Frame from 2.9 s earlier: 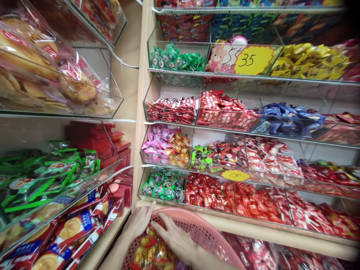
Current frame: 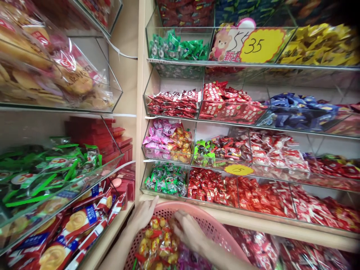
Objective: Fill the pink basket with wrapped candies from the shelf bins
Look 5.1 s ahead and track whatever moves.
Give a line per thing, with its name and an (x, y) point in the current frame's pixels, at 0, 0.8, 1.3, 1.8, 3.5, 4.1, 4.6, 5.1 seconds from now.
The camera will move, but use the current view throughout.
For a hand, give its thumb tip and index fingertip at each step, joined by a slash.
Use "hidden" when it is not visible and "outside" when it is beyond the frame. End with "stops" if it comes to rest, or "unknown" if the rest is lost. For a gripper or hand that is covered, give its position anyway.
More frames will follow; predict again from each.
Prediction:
gold wrapped candy: (174, 224) (177, 134) hidden hidden hidden hidden hidden hidden
green wrapped candy: hidden hidden hidden hidden hidden (178, 141) (219, 248) hidden
right hand: (177, 224)/(173, 223) (176, 130)/(178, 125) (168, 130)/(173, 124) (171, 130)/(173, 125) (173, 126)/(177, 129) (185, 141)/(178, 136) (221, 247)/(217, 243) (209, 242)/(199, 234)

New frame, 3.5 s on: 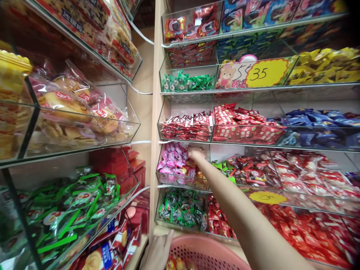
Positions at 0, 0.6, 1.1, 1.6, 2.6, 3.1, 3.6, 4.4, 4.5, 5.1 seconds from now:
green wrapped candy: hidden (195, 167) outside hidden hidden hidden hidden hidden hidden hidden
small bunch of pink wrapped candies: hidden hidden hidden hidden hidden (187, 153) (185, 155) (203, 164) (208, 175) outside
left hand: (170, 230)/(172, 248) (173, 230)/(173, 252) (176, 231)/(173, 249) (175, 230)/(173, 252) (173, 230)/(172, 252) (173, 231)/(172, 253) (172, 230)/(172, 253) (174, 230)/(172, 252) (173, 230)/(172, 252) (178, 232)/(175, 251)
right hand: (186, 147)/(189, 149) (203, 168)/(194, 161) outside outside (190, 176)/(190, 169) (186, 156)/(189, 157) (182, 159)/(184, 158) (202, 169)/(200, 164) (209, 180)/(205, 173) outside

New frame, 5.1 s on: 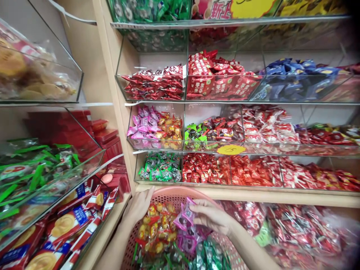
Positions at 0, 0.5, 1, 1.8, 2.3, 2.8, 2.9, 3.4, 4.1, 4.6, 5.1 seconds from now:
pink wrapped candy: hidden hidden hidden hidden (150, 132) (154, 133) (160, 132) (158, 128) (144, 127) (152, 125) (184, 205)
right hand: (190, 208)/(188, 209) (189, 231)/(193, 232) unknown

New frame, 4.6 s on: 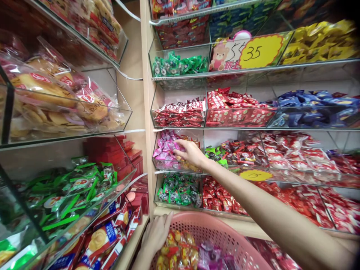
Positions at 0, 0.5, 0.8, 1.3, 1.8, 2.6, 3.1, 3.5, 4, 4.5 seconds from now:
pink wrapped candy: (176, 146) (207, 234) (206, 234) (204, 236) stops
right hand: (174, 151)/(172, 145) (210, 236)/(210, 237) (207, 238)/(205, 233) (212, 235)/(206, 227) (215, 229)/(208, 227) (155, 162)/(156, 147) (154, 156)/(157, 149) (156, 155)/(157, 146) (154, 157)/(156, 148) (155, 154)/(157, 149)

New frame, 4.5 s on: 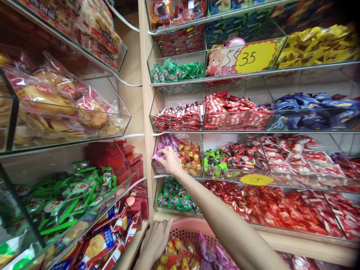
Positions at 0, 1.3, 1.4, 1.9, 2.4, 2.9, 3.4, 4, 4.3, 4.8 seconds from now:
pink wrapped candy: (159, 156) (186, 192) (195, 209) (206, 245) hidden hidden hidden hidden hidden hidden
right hand: (155, 159)/(157, 154) (185, 194)/(184, 193) (193, 211)/(192, 210) (215, 248)/(212, 248) unknown

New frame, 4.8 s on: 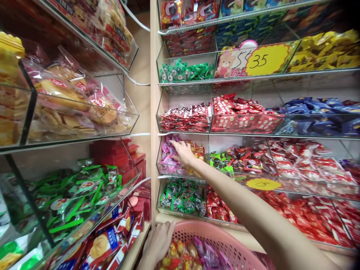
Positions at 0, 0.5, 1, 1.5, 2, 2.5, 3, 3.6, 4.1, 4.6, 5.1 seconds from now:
pink wrapped candy: hidden hidden hidden hidden hidden (183, 145) (187, 141) (199, 221) (206, 237) (216, 244) (217, 256)
right hand: (172, 156)/(169, 140) (178, 154)/(175, 144) (180, 153)/(177, 147) (182, 153)/(180, 144) (181, 158)/(179, 152) (183, 152)/(182, 143) (183, 146)/(185, 136) (202, 217)/(200, 206) (208, 230)/(205, 220) (213, 245)/(211, 233) (222, 263)/(221, 253)

